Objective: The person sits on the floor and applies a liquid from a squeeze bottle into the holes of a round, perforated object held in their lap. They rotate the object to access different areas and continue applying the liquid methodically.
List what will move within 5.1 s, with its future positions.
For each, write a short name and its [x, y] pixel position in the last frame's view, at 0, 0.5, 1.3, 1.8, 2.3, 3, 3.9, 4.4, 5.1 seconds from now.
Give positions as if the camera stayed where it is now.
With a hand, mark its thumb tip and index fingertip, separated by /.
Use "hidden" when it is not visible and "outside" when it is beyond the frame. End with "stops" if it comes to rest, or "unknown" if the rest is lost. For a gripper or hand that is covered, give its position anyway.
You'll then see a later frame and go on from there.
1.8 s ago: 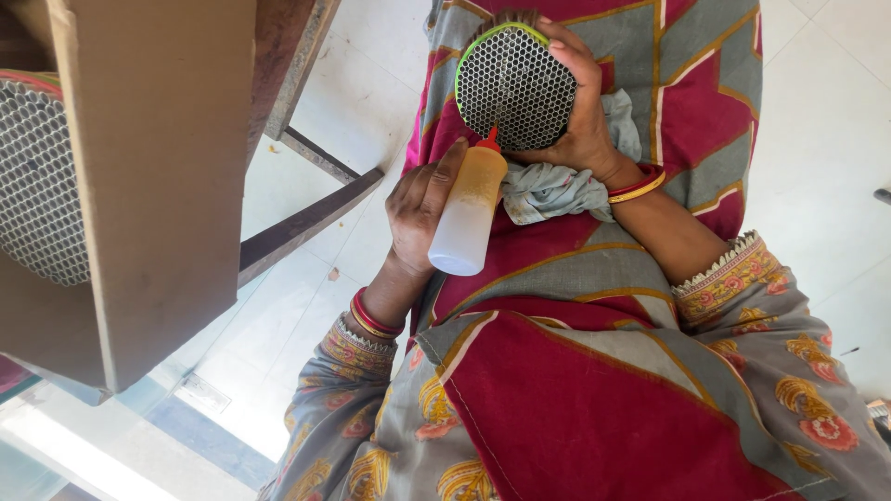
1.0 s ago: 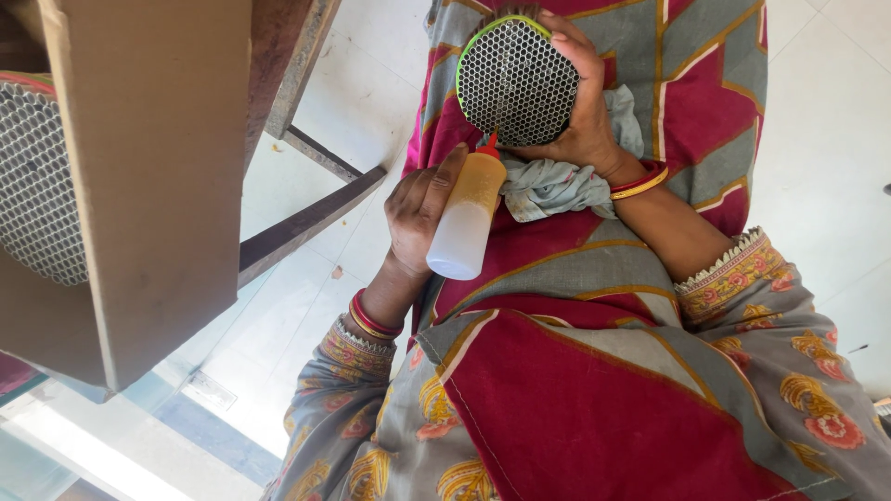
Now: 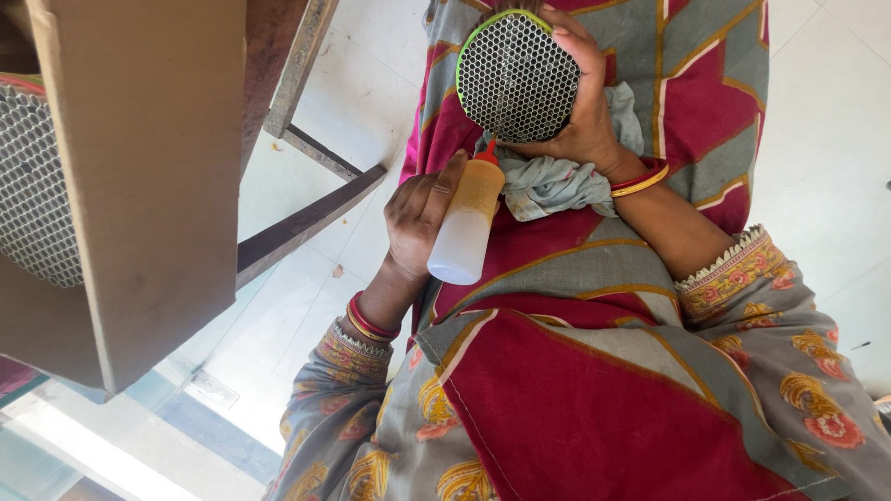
translucent squeeze bottle with red nozzle: [468, 218] [448, 184] [464, 170] [465, 172] [467, 174] [465, 179] [466, 185] [465, 190] [466, 196]
round honeycomb tube bundle with green band: [518, 77] [519, 104] [517, 110] [516, 110] [518, 105] [518, 105] [519, 102] stops
left hand: [474, 195]/[457, 150] [483, 163]/[452, 111] [494, 148]/[454, 89] [494, 150]/[455, 93] [499, 151]/[456, 94] [497, 158]/[458, 103] [498, 164]/[457, 109] [497, 170]/[456, 115] [491, 172]/[456, 123]
right hand: [502, 141]/[563, 35] [504, 163]/[557, 61] [506, 167]/[549, 71] [506, 166]/[550, 72] [505, 163]/[552, 66] [505, 165]/[554, 63] stops

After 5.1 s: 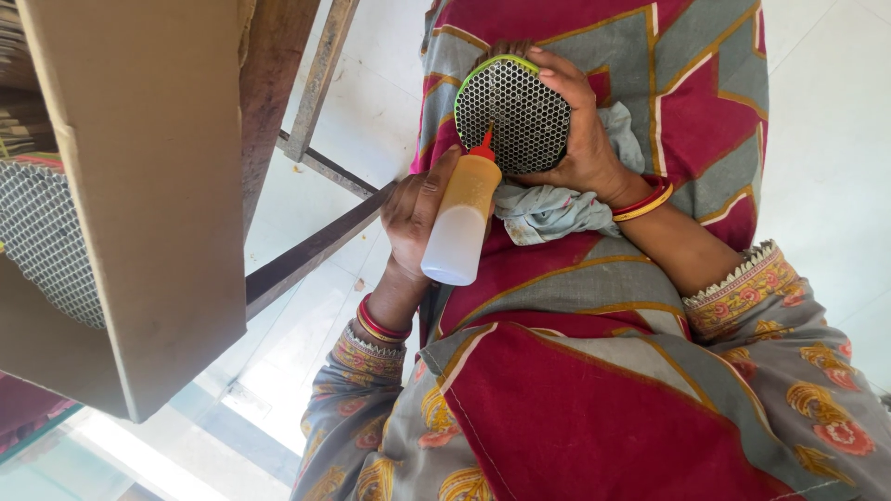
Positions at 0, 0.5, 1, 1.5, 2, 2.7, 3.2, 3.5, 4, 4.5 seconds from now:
translucent squeeze bottle with red nozzle: [462, 216] [464, 219] [464, 222] [465, 224] [465, 226] [465, 229] [464, 234] [466, 236] [467, 239] [485, 147]
round honeycomb tube bundle with green band: [512, 116] [513, 114] [514, 113] [514, 110] [514, 110] [514, 106] [513, 106] [514, 105] [517, 103] [519, 93]
left hand: [486, 191]/[449, 147] [490, 195]/[452, 150] [491, 202]/[450, 154] [488, 204]/[450, 158] [486, 205]/[450, 162] [484, 208]/[451, 164] [484, 215]/[450, 169] [473, 217]/[450, 171] [472, 218]/[454, 172] [495, 167]/[473, 133]
right hand: [502, 174]/[543, 77] [502, 173]/[546, 77] [502, 172]/[546, 74] [501, 170]/[547, 71] [502, 168]/[547, 70] [502, 168]/[548, 65] [501, 166]/[549, 66] [504, 166]/[551, 63] [505, 164]/[552, 60] [523, 159]/[563, 46]

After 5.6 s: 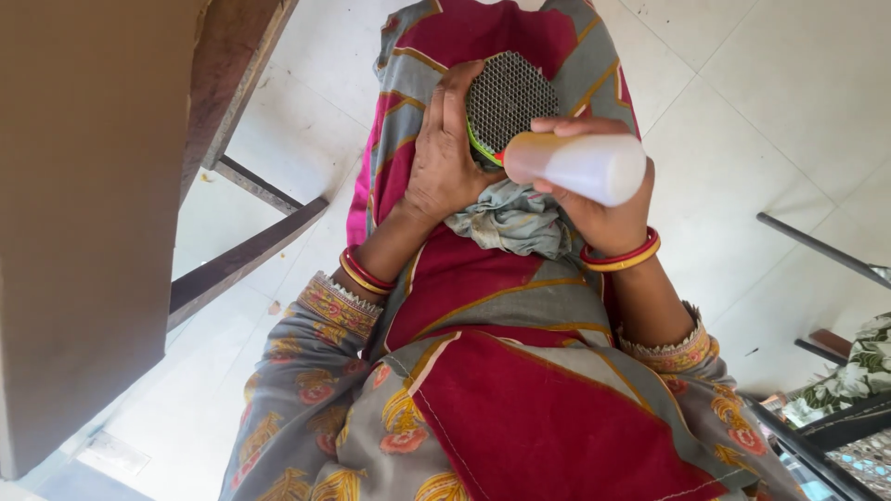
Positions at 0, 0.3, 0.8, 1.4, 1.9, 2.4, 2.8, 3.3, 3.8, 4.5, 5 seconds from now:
translucent squeeze bottle with red nozzle: [574, 164] [612, 192] [627, 155] [618, 164] [592, 194] [575, 190] [578, 193] [592, 191] [578, 208] [582, 208] [571, 213]
left hand: [525, 161]/[475, 61] [524, 165]/[451, 62] [527, 171]/[456, 75] [528, 168]/[450, 75] [526, 167]/[454, 76] [526, 164]/[457, 78] [526, 167]/[459, 79] [528, 168]/[453, 78] [526, 173]/[453, 81] [524, 170]/[449, 81] [521, 173]/[454, 86]
right hand: [534, 179]/[561, 129] [565, 208]/[606, 161] [619, 165]/[631, 117] [603, 178]/[625, 126] [553, 207]/[601, 163] [532, 201]/[580, 160] [537, 201]/[583, 161] [556, 200]/[605, 157] [542, 220]/[588, 178] [544, 215]/[595, 179] [532, 225]/[582, 187]

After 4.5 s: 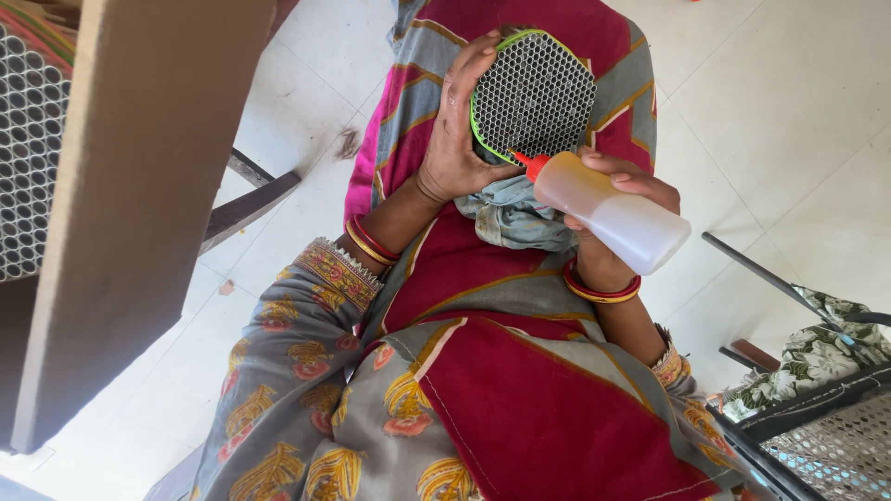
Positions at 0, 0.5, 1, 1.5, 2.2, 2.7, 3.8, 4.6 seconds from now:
translucent squeeze bottle with red nozzle: [606, 209] [592, 213] [592, 211] [594, 209] [604, 202] [608, 203] [613, 199] [611, 185]
round honeycomb tube bundle with green band: [533, 97] [532, 102] [532, 104] [533, 110] [532, 112] stops
left hand: [541, 162]/[491, 52] [537, 164]/[494, 59] [536, 165]/[495, 62] [535, 168]/[497, 65] [533, 168]/[496, 69] stops
right hand: [567, 211]/[623, 182] [549, 219]/[609, 188] [549, 220]/[610, 188] [553, 219]/[612, 186] [562, 214]/[626, 176] [564, 212]/[629, 174] [565, 194]/[630, 169] [573, 185]/[634, 156]

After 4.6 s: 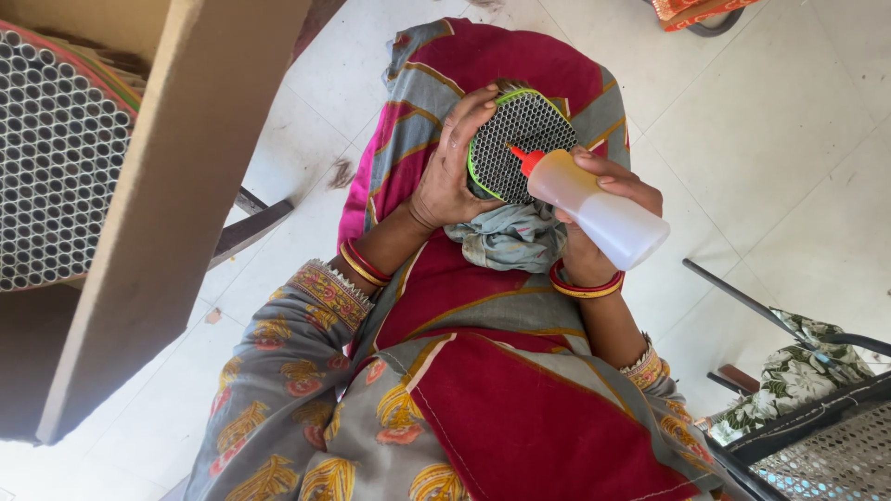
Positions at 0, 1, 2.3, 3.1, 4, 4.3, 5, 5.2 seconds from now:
translucent squeeze bottle with red nozzle: [593, 205] [594, 197] [607, 180] [600, 170] [595, 165] [597, 169] [590, 171] [595, 178]
right hand: [559, 205]/[613, 179] [557, 198]/[613, 169] [572, 186]/[629, 154] [564, 172]/[620, 144] [560, 169]/[615, 138] [564, 175]/[621, 138] [555, 173]/[607, 146] [559, 185]/[614, 148]

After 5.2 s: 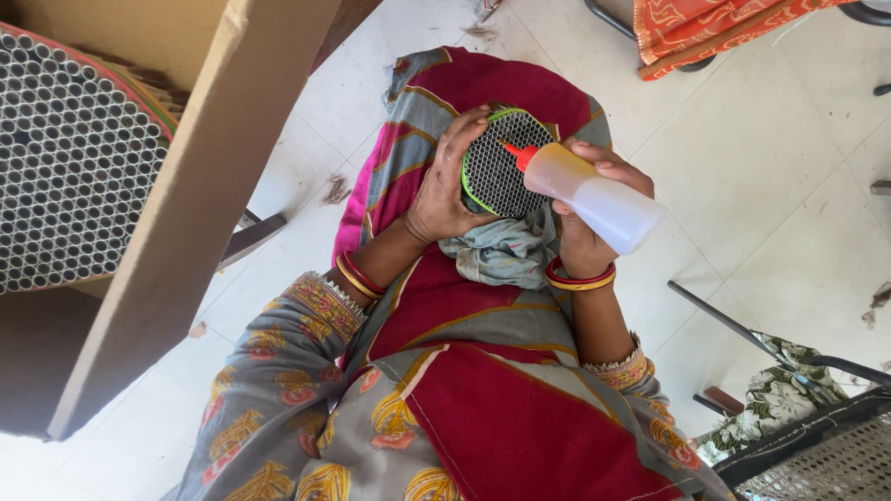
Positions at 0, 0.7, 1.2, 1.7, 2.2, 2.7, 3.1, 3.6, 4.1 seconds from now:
translucent squeeze bottle with red nozzle: [589, 195] [583, 198] [580, 202] [578, 206] [574, 210] [574, 213] [574, 217] stops
right hand: [556, 200]/[607, 167] [549, 203]/[599, 171] [545, 203]/[595, 177] [540, 206]/[591, 180] [538, 214]/[589, 183] [537, 217]/[588, 186] [535, 219]/[588, 191] [537, 225]/[588, 192] [534, 231]/[582, 197]

